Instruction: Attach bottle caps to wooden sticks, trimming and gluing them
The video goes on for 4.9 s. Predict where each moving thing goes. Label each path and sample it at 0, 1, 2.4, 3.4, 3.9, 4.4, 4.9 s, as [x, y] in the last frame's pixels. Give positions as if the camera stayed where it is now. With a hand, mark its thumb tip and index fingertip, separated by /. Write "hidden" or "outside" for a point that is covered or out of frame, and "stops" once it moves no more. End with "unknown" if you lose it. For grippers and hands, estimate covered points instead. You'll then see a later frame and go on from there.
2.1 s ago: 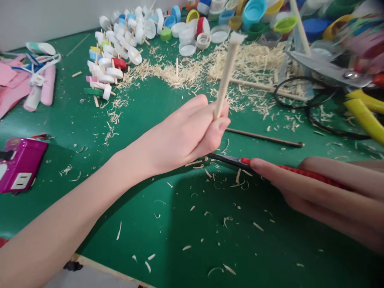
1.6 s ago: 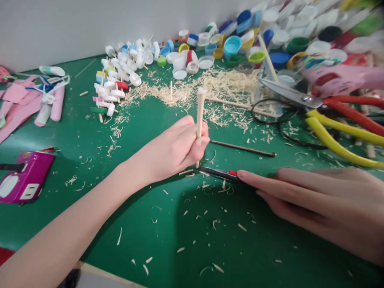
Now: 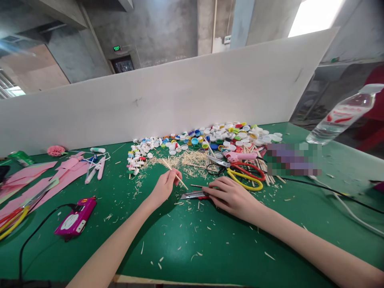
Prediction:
wooden stick: [176, 175] [169, 170] [192, 189] [191, 191] [194, 189] [193, 190] [191, 178]
red utility knife: [205, 195] [217, 183] [207, 186] [213, 190] [208, 188] [216, 194] hidden
left hand: [176, 169]/[181, 181] [178, 172]/[178, 161] [204, 182]/[197, 185] [208, 187]/[200, 191] [209, 188]/[201, 189] [206, 187]/[199, 195] [193, 178]/[194, 188]
right hand: [212, 198]/[202, 191] [217, 188]/[212, 180] [201, 184]/[207, 185] [204, 189]/[205, 185] [203, 188]/[206, 187] [205, 190]/[205, 187] unknown

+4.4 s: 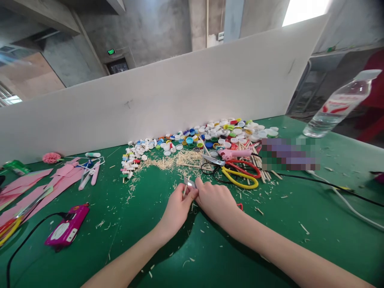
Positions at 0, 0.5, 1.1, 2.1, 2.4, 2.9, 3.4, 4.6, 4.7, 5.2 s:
wooden stick: [185, 191] [182, 179] [180, 196] [175, 188] stops
red utility knife: [210, 194] hidden hidden [204, 181] [205, 184] [207, 188] [205, 183] [198, 179] [197, 179] [205, 183]
left hand: [197, 188]/[192, 196] [184, 179]/[186, 189] [183, 175]/[181, 183] [190, 183]/[184, 186] [189, 184]/[183, 188] [188, 183]/[181, 189] [188, 181]/[183, 185] [184, 179]/[182, 189] [186, 180]/[184, 189] [187, 182]/[183, 189]

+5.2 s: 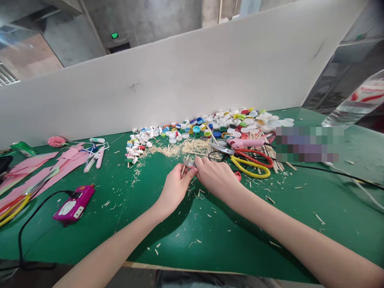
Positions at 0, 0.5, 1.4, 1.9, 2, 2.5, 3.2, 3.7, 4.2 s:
wooden stick: [183, 171] [184, 172] [184, 170] [182, 171] [183, 171] [192, 175] [188, 172] [185, 170] [183, 171]
red utility knife: [215, 170] [219, 180] [206, 169] [216, 174] [217, 175] [231, 174] [208, 169] [209, 170] [218, 175]
left hand: [197, 167]/[191, 174] [197, 167]/[188, 178] [196, 165]/[192, 172] [196, 167]/[185, 176] [195, 167]/[183, 177] [203, 174]/[191, 183] [189, 163]/[189, 172] [199, 167]/[194, 170] [197, 167]/[187, 176]
right hand: [198, 167]/[200, 167] [200, 168]/[202, 171] [194, 167]/[200, 169] [199, 169]/[201, 169] [199, 168]/[201, 169] [205, 156]/[212, 162] [191, 166]/[199, 168] [195, 167]/[200, 167] [196, 168]/[200, 167]

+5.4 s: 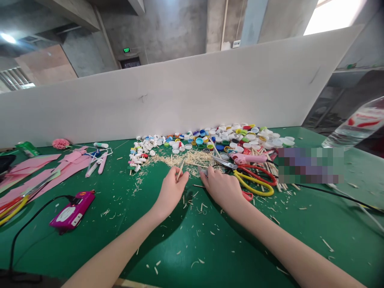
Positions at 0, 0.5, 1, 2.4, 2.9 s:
wooden stick: [179, 173] hidden hidden [183, 177] [172, 170]
red utility knife: [228, 186] [228, 189] [231, 192] [227, 183] [212, 182]
left hand: [188, 172]/[180, 179] [180, 152]/[177, 148] unknown
right hand: [203, 175]/[211, 177] [203, 178]/[211, 181] [202, 180]/[210, 184] [202, 182]/[209, 182] [194, 184]/[199, 186]

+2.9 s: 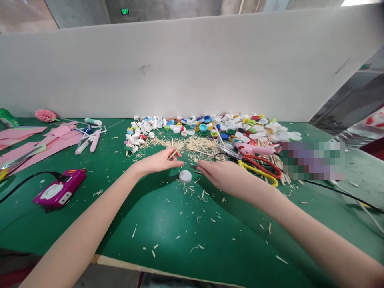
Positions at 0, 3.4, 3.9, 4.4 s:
left hand: [186, 165]/[181, 160] [180, 184]/[181, 173] [180, 184]/[180, 172] [183, 180]/[180, 171]

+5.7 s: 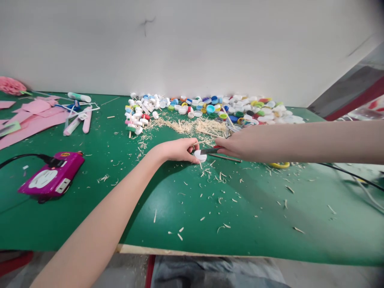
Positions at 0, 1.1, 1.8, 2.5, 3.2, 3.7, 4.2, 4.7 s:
red utility knife: [221, 150] [221, 146] [221, 147] [221, 148] [245, 159] [241, 154] stops
scissors with red and yellow handles: [276, 163] [276, 163] [276, 163] [276, 163] [276, 163] [276, 163] [263, 150] [264, 145]

